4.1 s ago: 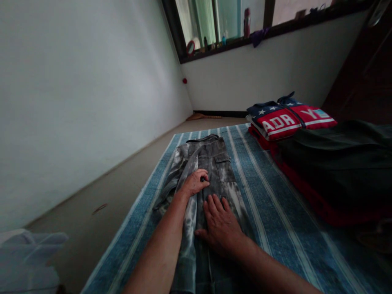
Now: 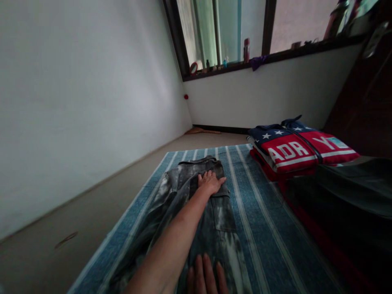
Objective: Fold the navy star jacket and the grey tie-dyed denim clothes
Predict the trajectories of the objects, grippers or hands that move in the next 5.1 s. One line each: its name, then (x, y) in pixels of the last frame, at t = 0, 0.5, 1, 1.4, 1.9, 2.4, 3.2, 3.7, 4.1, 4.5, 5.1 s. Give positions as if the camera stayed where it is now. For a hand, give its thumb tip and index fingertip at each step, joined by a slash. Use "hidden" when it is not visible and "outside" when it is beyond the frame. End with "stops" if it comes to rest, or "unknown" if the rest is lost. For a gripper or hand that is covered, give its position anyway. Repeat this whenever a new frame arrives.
grey tie-dyed denim jacket: (187, 233) (187, 232) (189, 230) (189, 230) (188, 233) (188, 235) (192, 236) (190, 238) (190, 238) (187, 247) (187, 257)
left hand: (225, 176)/(215, 174) (226, 174)/(216, 170) (227, 174)/(215, 171) (228, 177)/(214, 173) (227, 183)/(214, 178) (226, 189)/(212, 182) (236, 192)/(220, 179) (238, 195)/(220, 183) (238, 197)/(220, 185) (238, 199)/(220, 187) (239, 203)/(220, 190)

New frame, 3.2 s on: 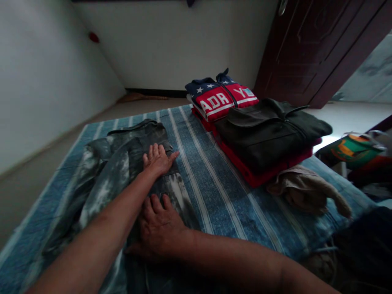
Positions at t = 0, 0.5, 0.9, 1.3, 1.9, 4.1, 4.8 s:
grey tie-dyed denim jacket: (129, 196) (127, 198) (126, 199) (126, 206) (127, 213) (135, 220) (136, 212)
left hand: (174, 151)/(158, 145) (176, 153)/(158, 147) (176, 154)/(159, 150) (176, 156)/(159, 151) (176, 159)/(159, 154) (162, 208)/(166, 212) (148, 162)/(142, 157)
right hand: (118, 253)/(137, 208) (125, 246)/(131, 208) (131, 245)/(130, 207) (135, 243)/(127, 211) (131, 249)/(124, 221) (155, 196)/(155, 188) (144, 234)/(140, 218)

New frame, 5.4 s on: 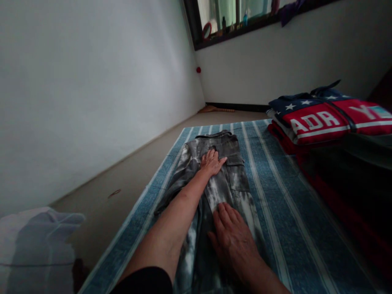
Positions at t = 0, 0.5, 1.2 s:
left hand: (225, 158)/(218, 154) (230, 168)/(219, 160) (234, 175)/(223, 164)

